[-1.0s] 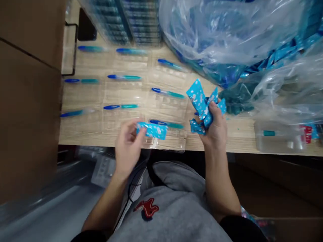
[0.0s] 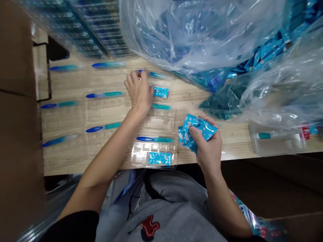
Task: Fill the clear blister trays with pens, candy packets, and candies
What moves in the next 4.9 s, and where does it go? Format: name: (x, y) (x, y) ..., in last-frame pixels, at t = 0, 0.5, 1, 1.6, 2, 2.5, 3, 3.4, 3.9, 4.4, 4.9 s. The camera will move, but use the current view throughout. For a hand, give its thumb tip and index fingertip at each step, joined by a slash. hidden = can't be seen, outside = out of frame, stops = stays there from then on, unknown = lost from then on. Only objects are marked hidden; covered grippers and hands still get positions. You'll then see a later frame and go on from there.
bunch of blue candy packets: (196, 132) (162, 121) (134, 108) (137, 117) (122, 123) (126, 119) (125, 128) (116, 135) (128, 128) (132, 137) (132, 136)
blue candy packet: hidden (109, 75) (116, 78) stops
blue candy packet: hidden hidden hidden hidden hidden (79, 118) (69, 117) stops
blue candy packet: hidden hidden hidden hidden hidden hidden hidden hidden (103, 131) (117, 137) (114, 109)
left hand: (156, 86)/(151, 78) (101, 68)/(101, 76) (127, 115)/(126, 118) (65, 73)/(54, 81) (92, 98)/(102, 107) (48, 117)/(52, 120) (62, 115)/(58, 112) (85, 125)/(96, 129) (91, 133)/(88, 130) (103, 131)/(101, 128) (111, 101)/(106, 102)
right hand: (189, 127)/(197, 119) (155, 115)/(162, 107) (124, 103)/(135, 88) (126, 112)/(134, 101) (111, 121)/(118, 99) (116, 113)/(126, 104) (113, 124)/(123, 112) (106, 135)/(115, 119) (111, 128)/(119, 122) (120, 137)/(122, 137) (118, 143)/(118, 142)

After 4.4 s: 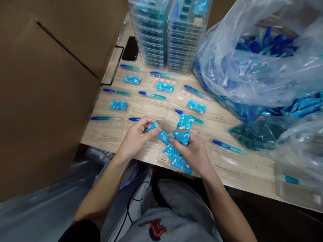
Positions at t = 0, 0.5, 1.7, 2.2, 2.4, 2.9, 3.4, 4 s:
bunch of blue candy packets: (180, 138) (180, 137) (189, 157) (211, 178) (217, 187) (235, 179) (225, 163) (182, 159)
blue candy packet: (159, 133) (157, 110) stops
blue candy packet: hidden hidden (112, 128) (108, 134) stops
blue candy packet: hidden hidden hidden (184, 172) (190, 173) (187, 132) stops
blue candy packet: hidden hidden hidden hidden hidden hidden (148, 135) (161, 153)
left hand: (160, 125)/(156, 123) (163, 104)/(157, 103) (114, 120)/(104, 113) (197, 179)/(192, 178) (196, 173)/(190, 177) (197, 145)/(198, 137) (145, 135)/(138, 135) (155, 149)/(149, 142)
right hand: (171, 135)/(170, 135) (168, 139)/(166, 138) (184, 141)/(183, 145) (205, 170)/(198, 163) (211, 179)/(207, 170) (229, 166)/(223, 162) (228, 154)/(220, 151) (170, 154)/(168, 150)

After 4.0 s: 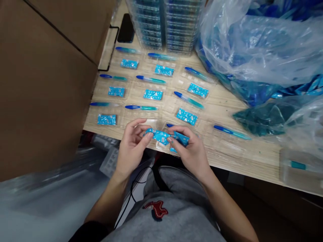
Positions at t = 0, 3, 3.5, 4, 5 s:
blue candy packet: (159, 136) (146, 126) stops
left hand: (151, 131)/(146, 125) (162, 141)/(164, 137) (162, 141)/(164, 138) (161, 140)/(162, 138) (264, 168)/(301, 168)

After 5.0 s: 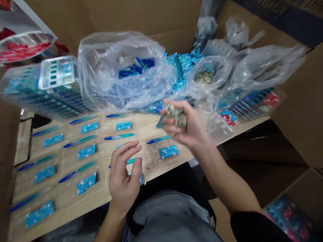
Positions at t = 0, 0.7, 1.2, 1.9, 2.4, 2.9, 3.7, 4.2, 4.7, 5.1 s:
handful of green and tan striped candies: (175, 116) (164, 157) (167, 161) (171, 153) (190, 148) (207, 106) (211, 62) (212, 68) stops
left hand: (139, 159)/(142, 149) (154, 159)/(161, 148) (160, 164)/(166, 154) (164, 152)/(159, 150) (144, 140)/(141, 142) (181, 102)/(173, 103) (203, 59)/(205, 58) (207, 65)/(206, 62) (208, 65)/(207, 60) (206, 67)/(209, 59)
right hand: (171, 101)/(170, 101) (158, 142)/(156, 149) (158, 145)/(158, 155) (165, 146)/(161, 149) (183, 142)/(184, 141) (198, 100)/(198, 101) unknown

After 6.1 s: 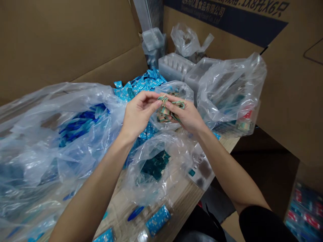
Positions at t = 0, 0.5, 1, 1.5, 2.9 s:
handful of green and tan striped candies: (171, 103) (168, 104) (169, 103) (168, 103) (172, 112)
left hand: (162, 101)/(160, 97) (155, 103)/(156, 100) (159, 104)/(158, 100) (159, 102)/(154, 98) (151, 103)/(149, 92)

